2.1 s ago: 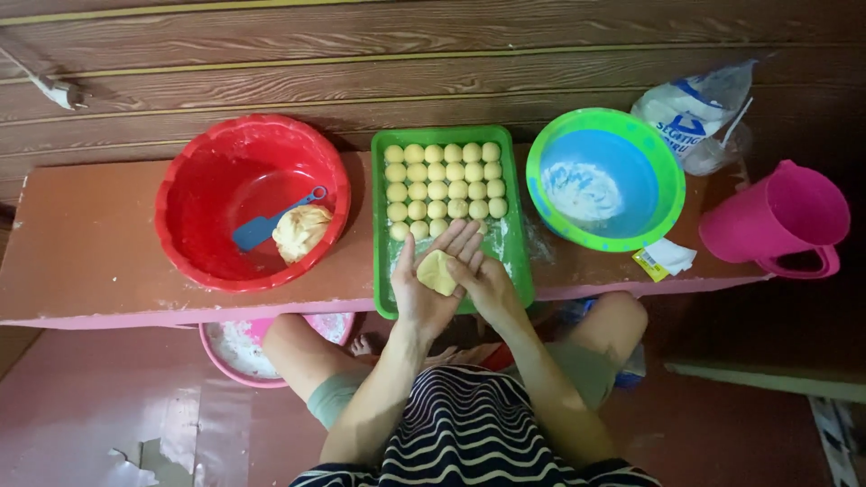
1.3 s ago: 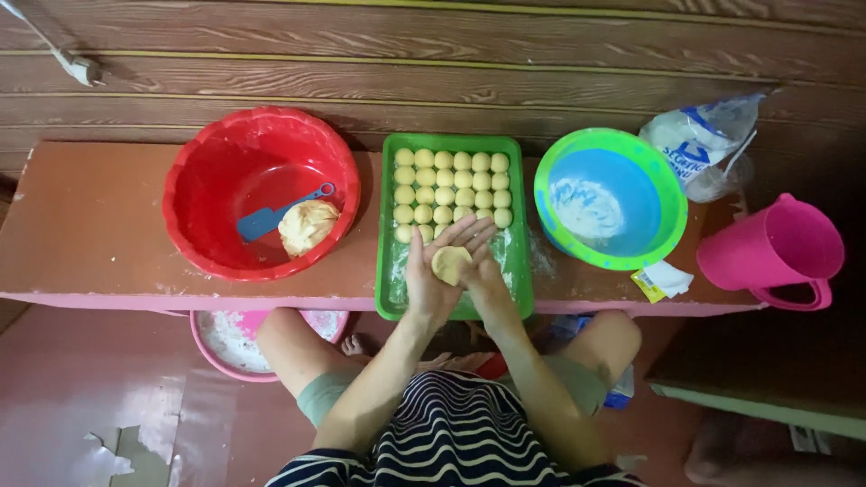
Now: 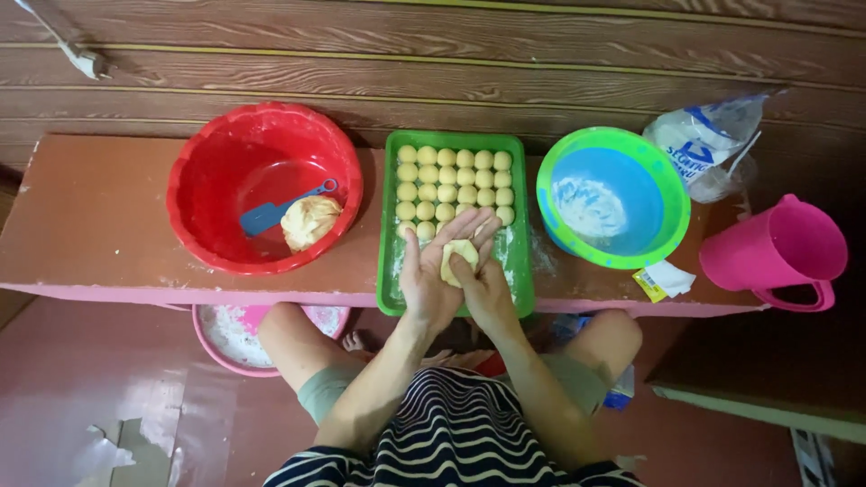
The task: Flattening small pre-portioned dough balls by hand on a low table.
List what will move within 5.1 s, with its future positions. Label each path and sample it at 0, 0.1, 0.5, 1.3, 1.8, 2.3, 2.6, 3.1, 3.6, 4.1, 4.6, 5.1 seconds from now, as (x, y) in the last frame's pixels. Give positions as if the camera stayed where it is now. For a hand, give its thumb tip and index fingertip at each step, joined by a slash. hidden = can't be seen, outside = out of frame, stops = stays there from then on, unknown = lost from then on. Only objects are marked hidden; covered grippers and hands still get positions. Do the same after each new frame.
left hand: (398, 227)/(475, 204) (401, 229)/(478, 206) (398, 229)/(468, 198) (416, 233)/(477, 210) (411, 223)/(467, 208) (429, 229)/(485, 217) (428, 232)/(479, 218) (411, 226)/(469, 215) (422, 226)/(480, 219) (420, 225)/(479, 217) (423, 230)/(483, 222) (433, 229)/(486, 217)
right hand: (459, 257)/(449, 260) (457, 256)/(449, 255) (440, 272)/(451, 237) (461, 261)/(465, 229) (463, 272)/(455, 243) (457, 259)/(449, 258) (457, 259)/(449, 268) (474, 252)/(450, 235) (459, 260)/(447, 256) (462, 264)/(449, 268) (467, 248)/(454, 274) (469, 255)/(452, 266)

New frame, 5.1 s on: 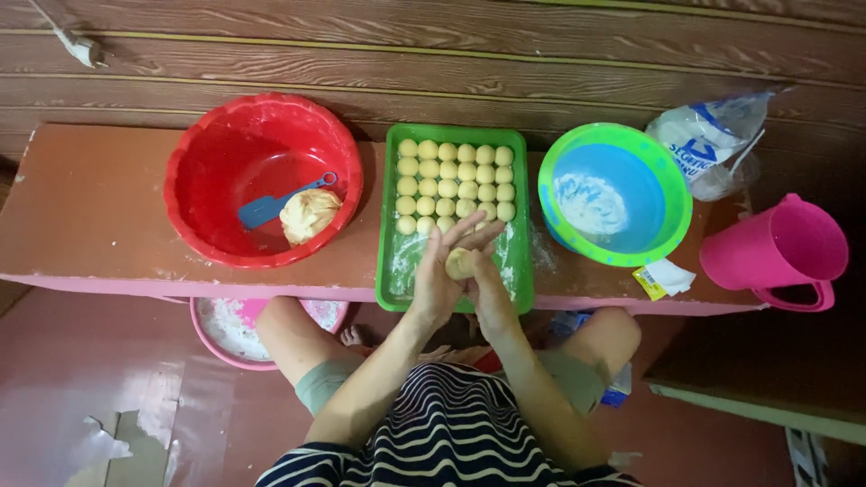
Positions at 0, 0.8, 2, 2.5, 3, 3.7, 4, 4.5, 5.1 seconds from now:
small yellow dough piece: (460, 264) (466, 255) (464, 259) (465, 258) (461, 251) (452, 251) (453, 251) (454, 255) (472, 248)
left hand: (433, 222)/(487, 210) (424, 221)/(486, 212) (430, 217)/(487, 204) (432, 218)/(486, 201) (423, 212)/(479, 203) (408, 209)/(469, 198) (403, 212)/(470, 199) (412, 218)/(472, 203) (457, 232)/(474, 207)
right hand: (469, 248)/(451, 259) (451, 252)/(465, 228) (459, 257)/(465, 232) (461, 251)/(463, 229) (451, 255)/(469, 226) (460, 259)/(467, 228) (460, 262)/(461, 232) (450, 254)/(447, 244) (459, 245)/(457, 235)

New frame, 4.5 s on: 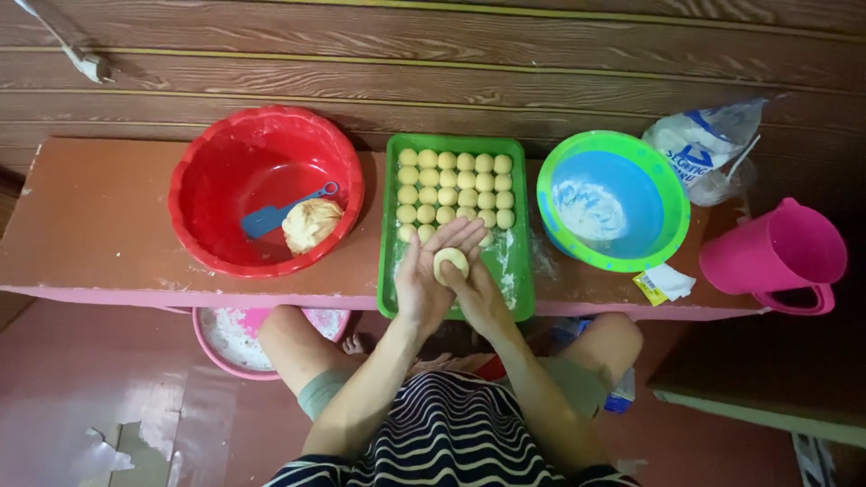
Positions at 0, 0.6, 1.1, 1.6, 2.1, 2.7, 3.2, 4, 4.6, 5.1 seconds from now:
small yellow dough piece: (451, 265) (468, 258) (457, 268) (460, 282) (475, 294) (476, 293) (476, 290) (476, 288) (476, 287) (462, 290)
left hand: (409, 229)/(468, 214) (453, 243)/(470, 218) (412, 228)/(457, 206) (407, 235)/(470, 207) (445, 268)/(473, 198) (456, 248)/(458, 195) (457, 252)/(455, 195) (458, 229)/(450, 178) (459, 241)/(463, 194) (432, 223)/(442, 184)
right hand: (447, 265)/(445, 254) (456, 256)/(454, 246) (466, 265)/(465, 258) (470, 249)/(479, 216) (488, 234)/(511, 193) (486, 243)/(508, 198) (483, 232)/(505, 186) (478, 246)/(502, 196) (477, 234)/(500, 184) (466, 250)/(487, 199)

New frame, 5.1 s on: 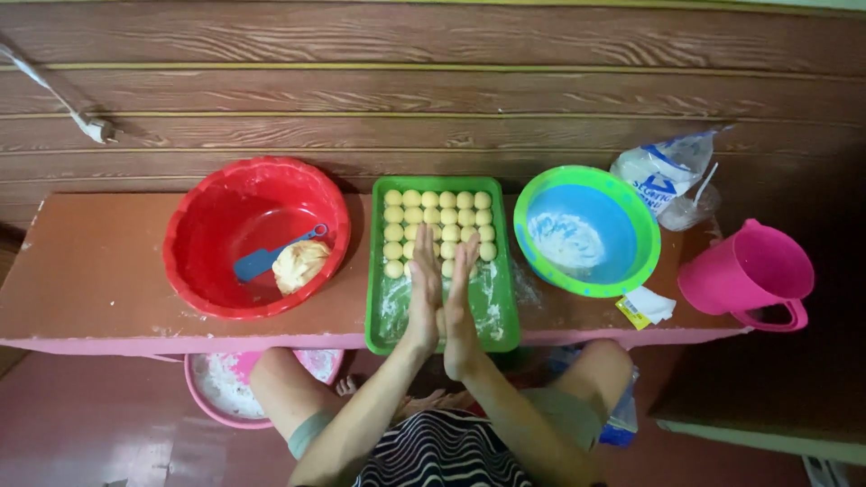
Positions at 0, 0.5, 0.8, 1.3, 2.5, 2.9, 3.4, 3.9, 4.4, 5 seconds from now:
left hand: (409, 259)/(421, 222) (427, 287)/(443, 248) (423, 292)/(439, 246) (412, 289)/(441, 243) (376, 281)/(419, 241) (389, 286)/(425, 245) (403, 280)/(434, 242) (354, 290)/(399, 236) (379, 294)/(421, 246) (365, 296)/(400, 231)
right hand: (441, 283)/(461, 234) (454, 275)/(481, 224) (446, 285)/(483, 228) (448, 297)/(484, 219) (433, 313)/(453, 240) (427, 330)/(440, 253) (447, 300)/(463, 223) (414, 335)/(422, 254) (424, 324)/(430, 245) (422, 357)/(439, 262)

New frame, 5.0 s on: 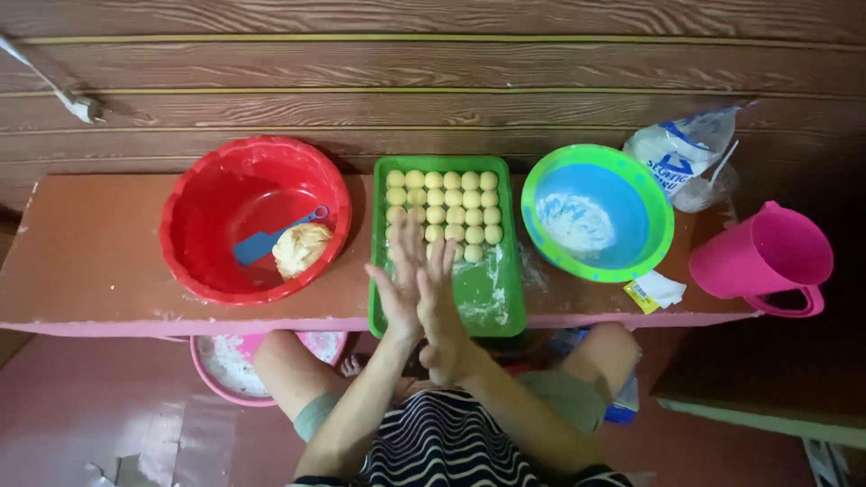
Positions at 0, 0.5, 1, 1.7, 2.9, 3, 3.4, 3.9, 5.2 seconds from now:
small yellow dough piece: hidden (446, 316) (429, 312) (422, 307) hidden hidden hidden (417, 326) hidden
left hand: (363, 280)/(399, 212) (388, 272)/(436, 224) (360, 275)/(409, 209) (351, 262)/(415, 225) (374, 257)/(433, 228) (373, 259)/(439, 238) (382, 281)/(431, 249) (350, 271)/(403, 213) (395, 282)/(442, 266)
right hand: (423, 344)/(440, 245) (449, 317)/(453, 227) (431, 330)/(451, 238) (416, 323)/(417, 243) (407, 335)/(400, 262) (423, 293)/(427, 226) (429, 314)/(435, 228) (407, 358)/(415, 255) (430, 324)/(426, 250)

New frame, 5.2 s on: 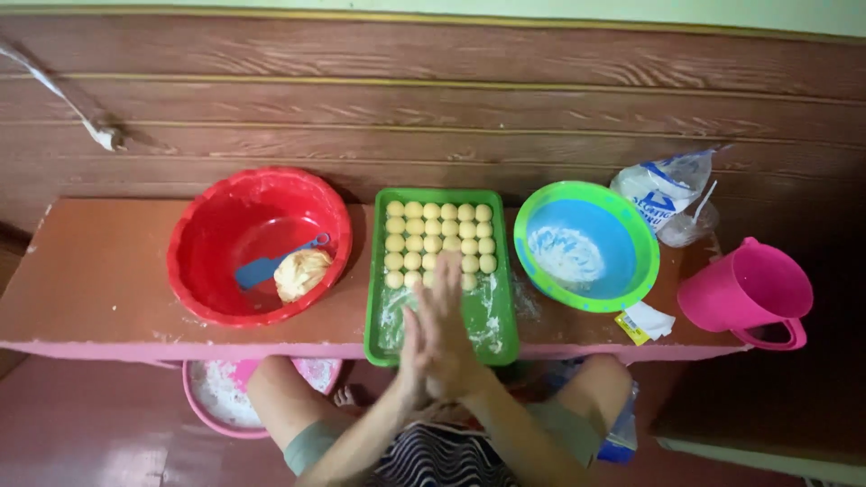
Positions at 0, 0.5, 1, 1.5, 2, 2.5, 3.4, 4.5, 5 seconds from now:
small yellow dough piece: hidden (436, 346) (414, 349) (417, 348) (420, 348) (423, 347) hidden hidden (417, 339)
left hand: (395, 306)/(439, 293) (396, 307)/(438, 279) (367, 294)/(411, 251) (390, 309)/(430, 268) (396, 311)/(439, 269) (376, 304)/(417, 251) (406, 305)/(444, 269) (383, 310)/(425, 275) (351, 293)/(406, 261)
right hand: (428, 340)/(425, 272) (434, 328)/(441, 260) (411, 367)/(405, 290) (411, 323)/(413, 287) (439, 332)/(446, 269) (429, 354)/(431, 281) (424, 331)/(427, 265) (404, 317)/(406, 271) (400, 346)/(398, 280)

